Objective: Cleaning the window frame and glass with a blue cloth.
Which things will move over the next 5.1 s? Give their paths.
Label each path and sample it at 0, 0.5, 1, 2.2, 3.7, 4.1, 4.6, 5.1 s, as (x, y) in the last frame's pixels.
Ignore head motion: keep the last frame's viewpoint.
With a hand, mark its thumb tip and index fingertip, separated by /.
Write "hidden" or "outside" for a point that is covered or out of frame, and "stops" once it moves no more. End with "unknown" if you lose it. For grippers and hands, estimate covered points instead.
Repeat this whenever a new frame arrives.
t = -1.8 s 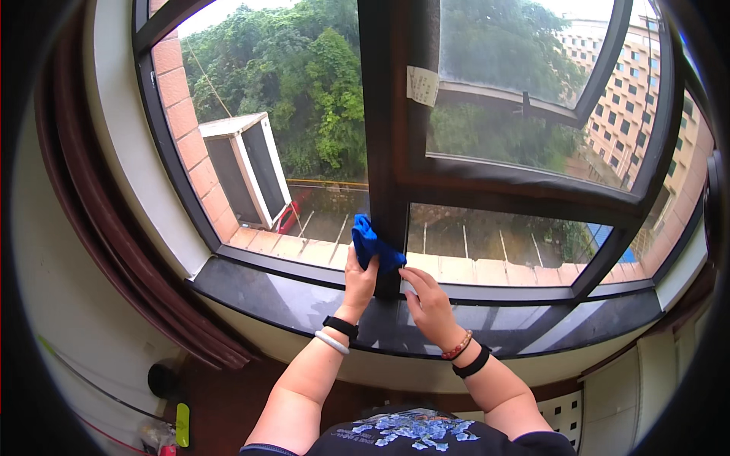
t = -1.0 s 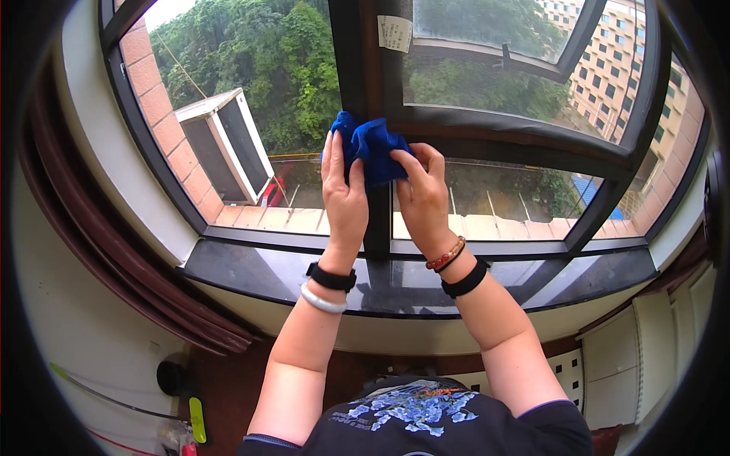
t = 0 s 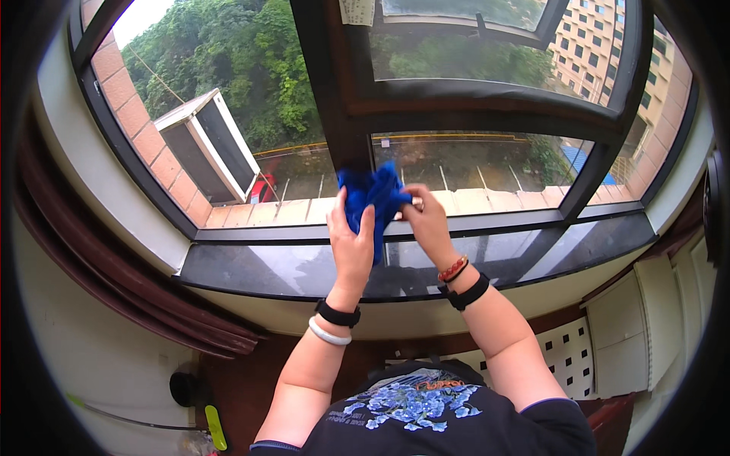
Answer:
blue cloth: (373, 197) (359, 154) (377, 224) (477, 148) (569, 194) (561, 201) (563, 151) (536, 202)
left hand: (366, 209)/(342, 190) (360, 183)/(352, 153) (371, 240)/(371, 224) (477, 173)/(483, 134) (563, 204)/(563, 187) (550, 208)/(551, 193) (553, 183)/(559, 160) (530, 224)/(535, 205)
right hand: (400, 204)/(399, 193) (376, 167)/(384, 140) (385, 235)/(385, 219) (505, 154)/(499, 149) (569, 206)/(580, 197) (562, 207)/(573, 201) (568, 164)/(575, 151) (543, 206)/(547, 202)

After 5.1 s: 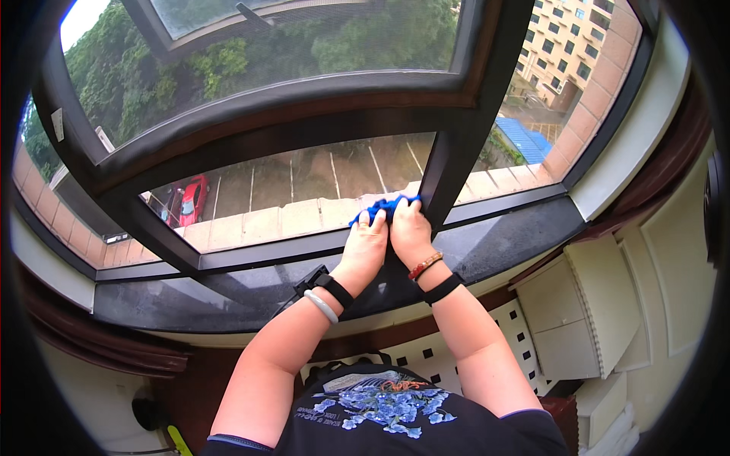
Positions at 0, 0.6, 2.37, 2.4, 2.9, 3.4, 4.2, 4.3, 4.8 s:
blue cloth: (387, 209) (371, 156) (326, 222) (327, 223) (277, 170) (288, 221) (237, 182) (242, 197) (239, 220)
left hand: (379, 236)/(383, 213) (338, 178)/(350, 147) (310, 234)/(314, 224) (309, 237)/(314, 227) (254, 198)/(250, 167) (272, 239)/(276, 230) (223, 212)/(219, 194) (228, 221)/(226, 208) (222, 237)/(221, 225)
right hand: (398, 211)/(403, 207) (370, 160)/(393, 136) (336, 232)/(335, 216) (335, 235)/(335, 219) (291, 181)/(300, 156) (297, 233)/(295, 218) (249, 200)/(250, 175) (254, 216)/(253, 193) (249, 233)/(250, 214)

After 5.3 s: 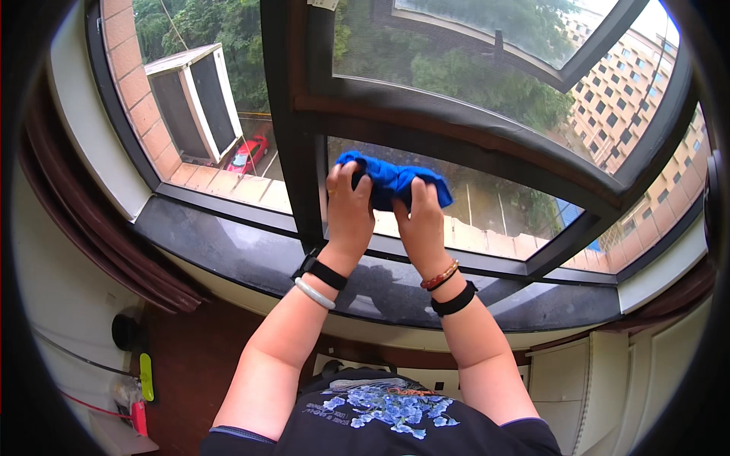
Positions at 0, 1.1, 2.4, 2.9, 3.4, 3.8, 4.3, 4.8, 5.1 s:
blue cloth: (391, 181) (371, 178) (322, 198) (319, 215) (313, 153) (320, 223) (346, 192) (390, 223) (469, 245)
left hand: (361, 196)/(367, 179) (356, 205)/(355, 180) (316, 220)/(311, 196) (318, 239)/(308, 211) (322, 185)/(303, 148) (327, 245)/(314, 216) (348, 228)/(337, 200) (389, 246)/(372, 223) (461, 264)/(452, 241)
right hand: (397, 200)/(409, 183) (376, 202)/(387, 187) (333, 217)/(333, 191) (333, 225)/(333, 201) (320, 176)/(326, 144) (326, 236)/(328, 220) (359, 207)/(353, 192) (406, 239)/(402, 229) (484, 249)/(480, 241)

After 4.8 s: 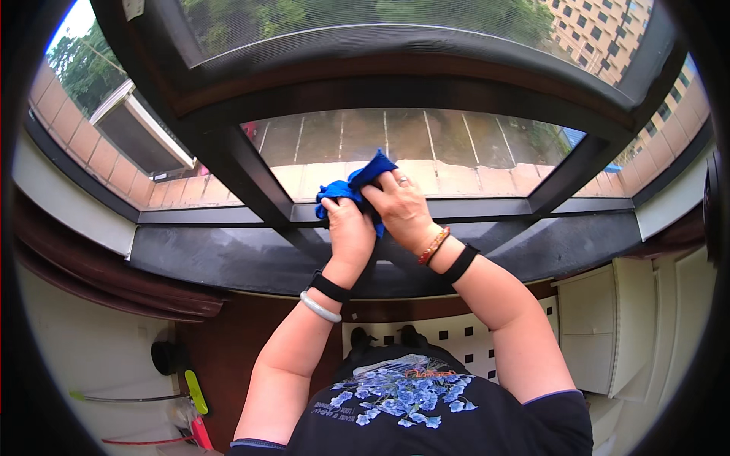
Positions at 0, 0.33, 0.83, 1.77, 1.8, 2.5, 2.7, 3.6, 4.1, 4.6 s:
blue cloth: (357, 187) (455, 191) (507, 185) (505, 204) (508, 204) (497, 211) (498, 219) (458, 207) (359, 211) (301, 224)
left hand: (365, 211)/(340, 190) (452, 213)/(436, 190) (508, 210)/(520, 188) (488, 227)/(493, 205) (492, 230)/(497, 207) (492, 233)/(500, 206) (492, 238)/(498, 227) (446, 231)/(448, 210) (353, 240)/(350, 214) (320, 257)/(305, 236)
right hand: (376, 201)/(368, 191) (472, 194)/(466, 185) (510, 202)/(515, 201) (513, 207)/(515, 205) (516, 208)/(517, 206) (510, 215)/(512, 209) (513, 234)/(514, 231) (469, 221)/(471, 209) (371, 230)/(373, 214) (310, 232)/(310, 217)

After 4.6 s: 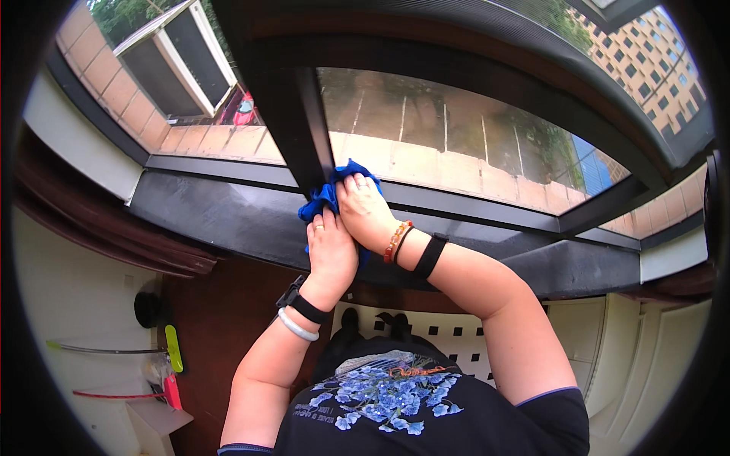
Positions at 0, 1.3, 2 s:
blue cloth: (334, 196) (397, 220) (537, 259)
left hand: (348, 234)/(336, 209) (396, 246)/(396, 223) (515, 286)/(533, 259)
right hand: (343, 206)/(345, 190) (418, 229)/(415, 223) (556, 261)/(569, 239)

